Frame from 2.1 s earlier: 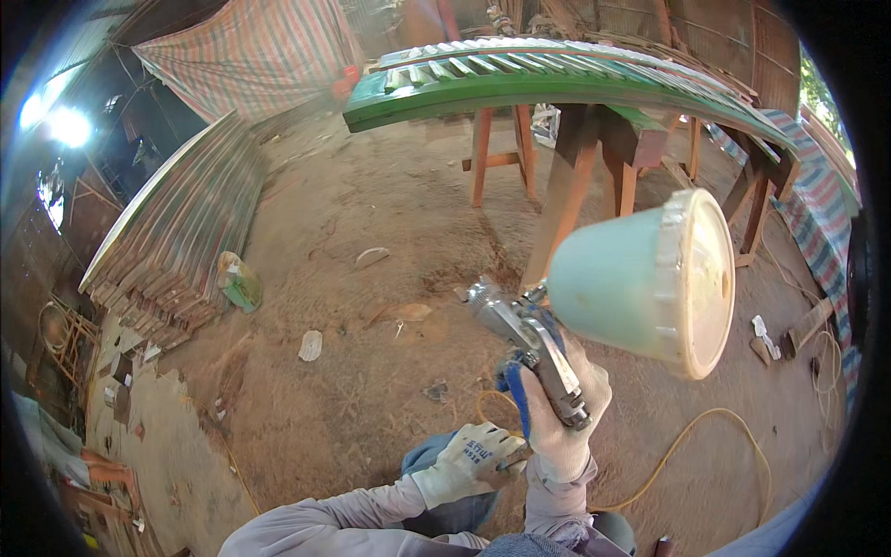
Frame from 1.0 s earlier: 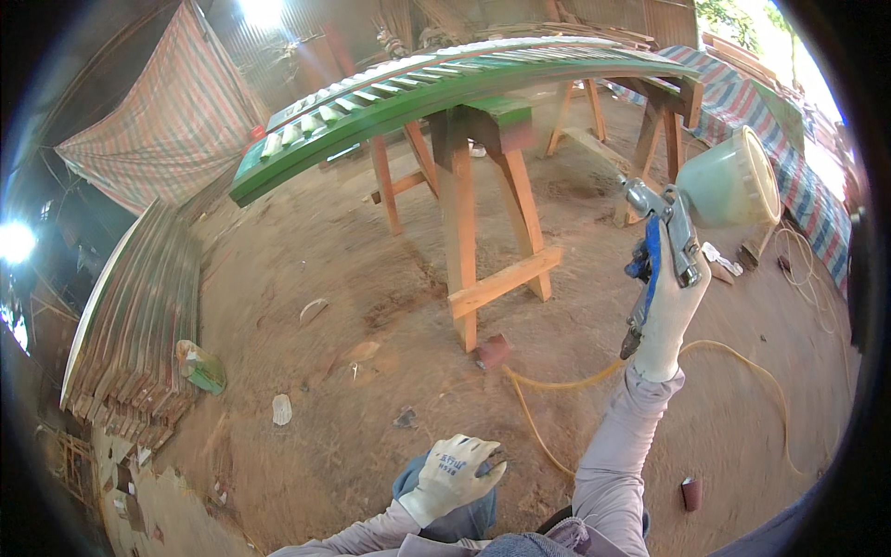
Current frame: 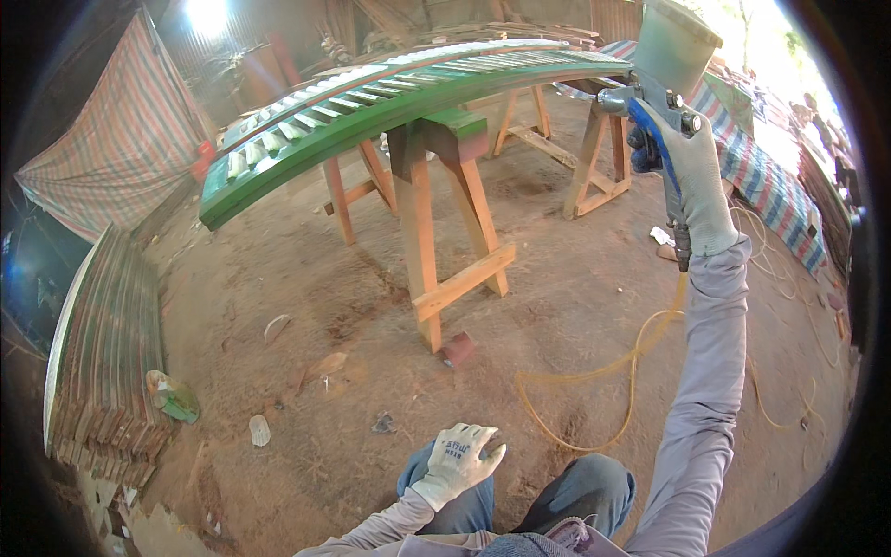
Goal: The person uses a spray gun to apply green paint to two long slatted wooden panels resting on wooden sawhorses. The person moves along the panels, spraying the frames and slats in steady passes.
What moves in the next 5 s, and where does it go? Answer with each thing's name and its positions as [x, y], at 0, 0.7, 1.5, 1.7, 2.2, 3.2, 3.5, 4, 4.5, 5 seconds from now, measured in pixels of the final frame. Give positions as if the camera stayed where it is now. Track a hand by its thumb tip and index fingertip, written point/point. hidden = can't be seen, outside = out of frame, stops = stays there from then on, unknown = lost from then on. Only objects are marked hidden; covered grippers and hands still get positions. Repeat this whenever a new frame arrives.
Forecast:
metal spray gun with plastic paint cup: [657, 106] [654, 108] [676, 169] [665, 167] [682, 146] [795, 111] [750, 47] [711, 52] [676, 116] [648, 124]
yellow air hose: [536, 379] [542, 390] [541, 321] [553, 343] [566, 335] [743, 168] [748, 76] [745, 193] [702, 228] [707, 249]
left hand: [501, 448]/[495, 433] [503, 446]/[496, 431] [499, 445]/[494, 430] [500, 444]/[496, 430] [503, 443]/[497, 429] [523, 470]/[512, 464] [668, 400]/[645, 391] [696, 309]/[687, 324] [673, 301]/[667, 304] [706, 301]/[696, 309]
right hand: [631, 98]/[634, 110] [631, 105]/[632, 115] [660, 164]/[653, 162] [654, 176]/[645, 172] [668, 144]/[660, 150] [789, 121]/[786, 118] [749, 54]/[743, 48] [712, 61]/[705, 55] [675, 130]/[669, 114] [649, 139]/[641, 124]

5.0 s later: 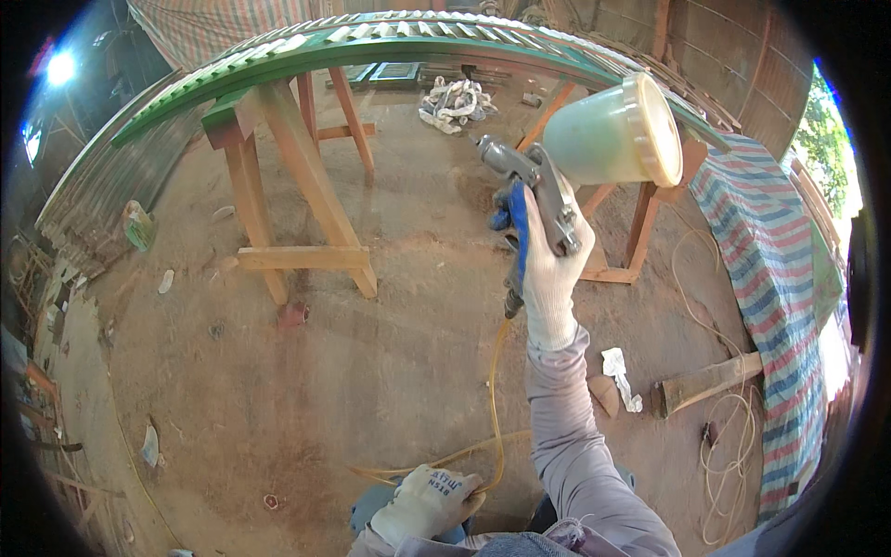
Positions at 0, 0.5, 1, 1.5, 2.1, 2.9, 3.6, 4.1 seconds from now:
metal spray gun with plastic paint cup: [550, 170] [689, 229] [618, 211] [612, 189] [707, 238] [520, 138] [755, 244] [689, 142]
yellow air hose: [498, 453] [545, 451] [533, 445] [532, 441] [557, 440] [528, 433] [565, 454] [573, 443]
left hand: [482, 498]/[471, 489] [504, 490]/[502, 477] [502, 490]/[496, 478] [501, 486]/[494, 477] [510, 484]/[506, 471] [505, 479]/[496, 470] [511, 481]/[507, 470] [512, 471]/[507, 460]
right hand: [526, 199]/[534, 165] [662, 235]/[674, 212] [591, 224]/[609, 195] [582, 209]/[598, 174] [682, 242]/[694, 224] [494, 175]/[500, 129] [729, 238]/[736, 219] [682, 160]/[670, 139]

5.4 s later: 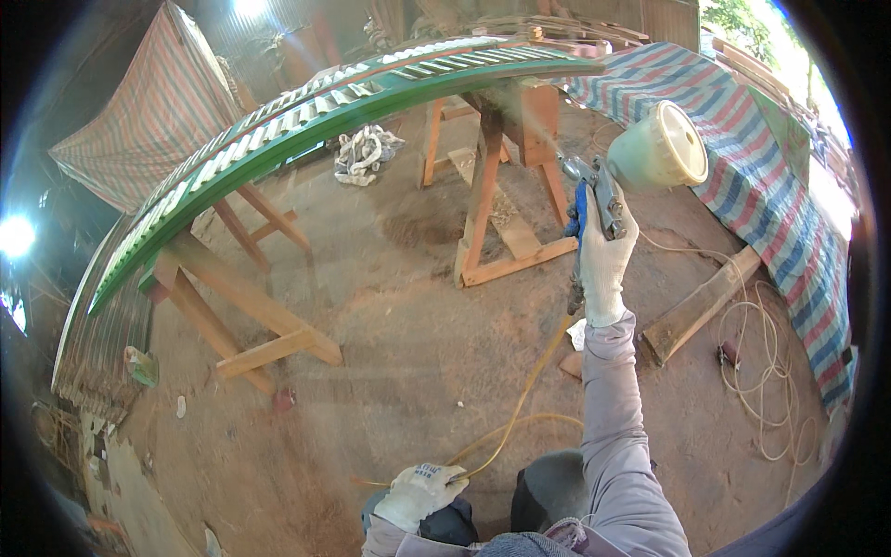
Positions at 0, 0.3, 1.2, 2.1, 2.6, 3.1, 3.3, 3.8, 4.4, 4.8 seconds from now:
metal spray gun with plastic paint cup: [610, 177] [615, 171] [641, 145] [706, 197] [709, 216] [678, 186] [675, 198] [686, 234] [680, 236] [679, 173]
long green panel with white slats: [285, 128] [285, 128] [285, 128] [285, 128] [272, 136] [263, 143] [259, 145] [288, 125] [270, 133] [276, 126]
yellow air hose: [504, 439] [523, 430] [478, 430] [529, 336] [552, 308] [556, 274] [550, 283] [555, 299] [575, 288] [589, 267]
left hand: [464, 483]/[458, 473] [470, 478]/[464, 466] [424, 390]/[417, 361] [445, 124]/[435, 106] [460, 69]/[447, 61] [445, 72]/[447, 67] [444, 73]/[449, 69] [528, 80]/[520, 66] [504, 73]/[496, 62] [496, 63]/[491, 46]
right hand: [585, 192]/[591, 168] [600, 193]/[599, 167] [623, 161]/[623, 143] [692, 214]/[696, 194] [699, 230]/[701, 216] [669, 200]/[672, 183] [667, 214]/[670, 201] [675, 249]/[683, 239] [672, 251]/[679, 238] [673, 187]/[672, 168]

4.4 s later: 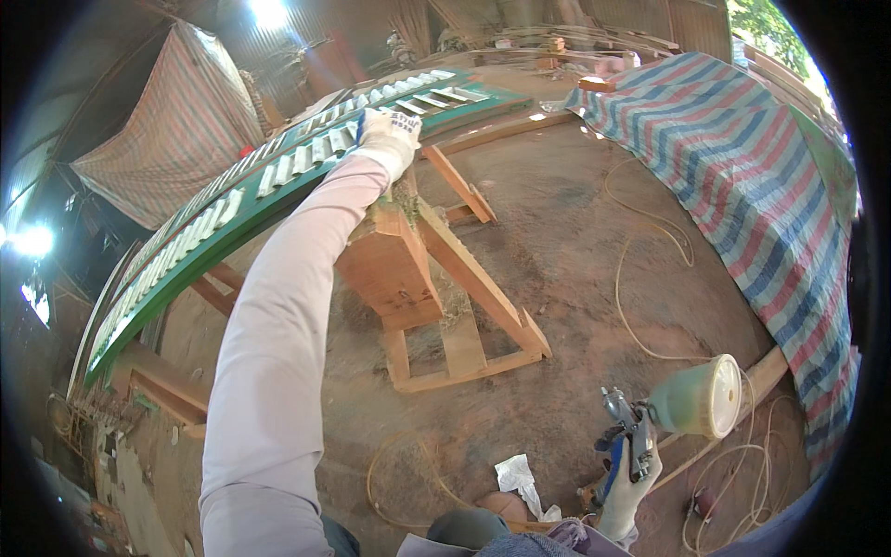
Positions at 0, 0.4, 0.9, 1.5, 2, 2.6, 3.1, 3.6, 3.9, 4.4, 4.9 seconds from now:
metal spray gun with plastic paint cup: [645, 422] [639, 390] [480, 220] [559, 227] [510, 159] [640, 186] [442, 154] [618, 184] [683, 219] [661, 266] [685, 254]
yellow air hose: [443, 483] [382, 525] [343, 555] [350, 514] [374, 538] [412, 489] outside [420, 494] [431, 470] [377, 500] [388, 489]
left hand: [414, 146]/[408, 127] [327, 177]/[321, 148] [346, 448]/[351, 436] [463, 515]/[477, 496] [459, 549]/[463, 530] [455, 546]/[458, 530] stops
right hand: [621, 446]/[643, 422] [611, 420]/[631, 374] [459, 276]/[454, 239] [518, 259]/[517, 230] [476, 184]/[487, 180] [611, 199]/[605, 186] [405, 175]/[422, 171] [584, 191]/[583, 184] [658, 212]/[654, 203] [637, 271]/[629, 261] [660, 245]/[656, 235]

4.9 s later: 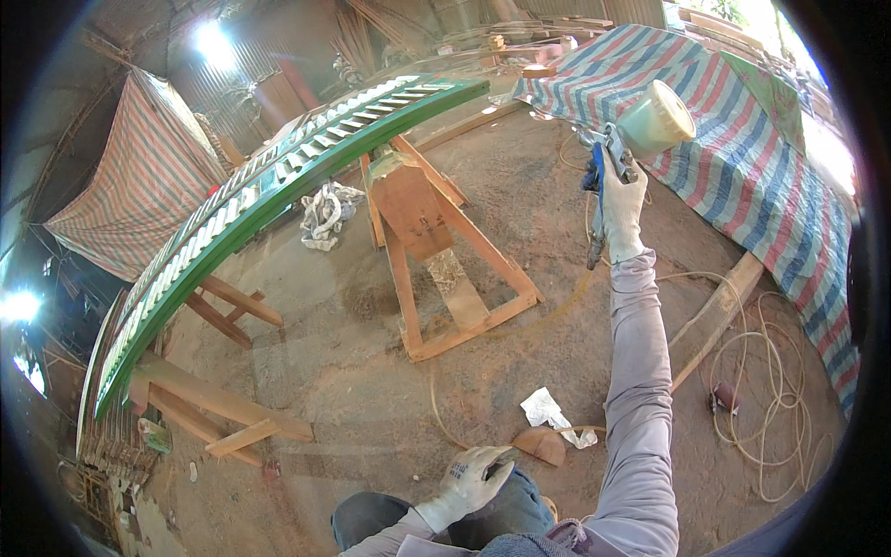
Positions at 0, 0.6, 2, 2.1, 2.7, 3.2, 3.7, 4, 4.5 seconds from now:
metal spray gun with plastic paint cup: [618, 150] [597, 124] [477, 116] [456, 114] [411, 210] [427, 287] [386, 225] [234, 142] [240, 1]
yellow air hose: [439, 411] [469, 392] [438, 436] [435, 449] [385, 463] [364, 451] [318, 430] [170, 372] [48, 325]
left hand: [510, 465]/[508, 448] [516, 463]/[512, 448] [524, 477]/[522, 458] [523, 478]/[521, 458] [518, 485]/[517, 469] [505, 503]/[505, 485] [506, 498]/[508, 479] [500, 479]/[501, 471] outside
right hand: [598, 148]/[595, 145] [581, 126]/[574, 124] [461, 129]/[464, 130] [442, 130]/[445, 131] [405, 245]/[400, 217] [413, 315]/[413, 275] [376, 259]/[383, 221] [222, 166]/[242, 151] [219, 35]/[241, 30]

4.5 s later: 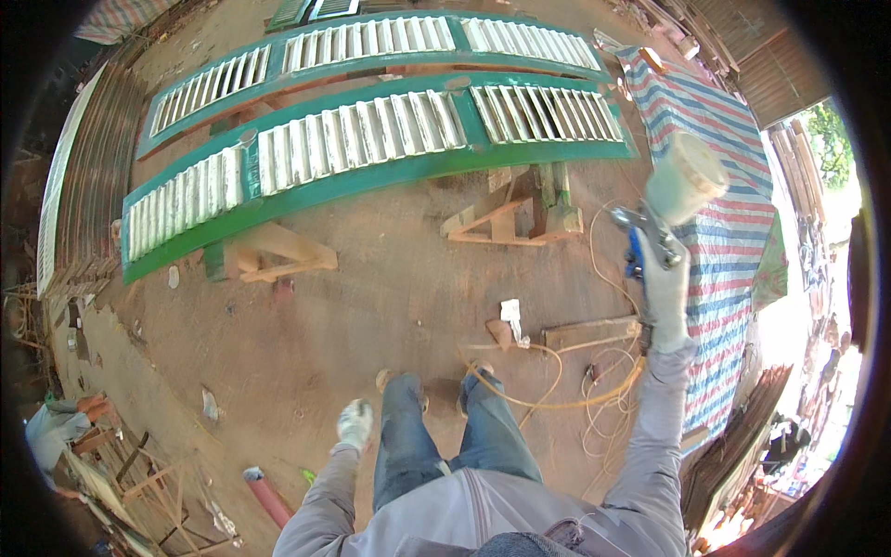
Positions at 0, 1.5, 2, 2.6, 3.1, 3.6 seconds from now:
metal spray gun with plastic paint cup: [659, 223] [291, 220] [489, 210] [237, 245] [542, 221] [581, 199]
yellow air hose: [522, 402] [314, 428] [340, 417] [249, 407] [353, 413] [467, 369]
left hand: [369, 407]/[365, 405] [279, 406]/[283, 405] [286, 376]/[292, 376] [270, 390]/[275, 390] [279, 367]/[283, 367] [305, 347]/[308, 348]
right hand: [633, 235]/[635, 208] [275, 248]/[282, 228] [447, 222]/[469, 191] [222, 274]/[234, 248] [501, 230]/[518, 203] [557, 206]/[558, 188]

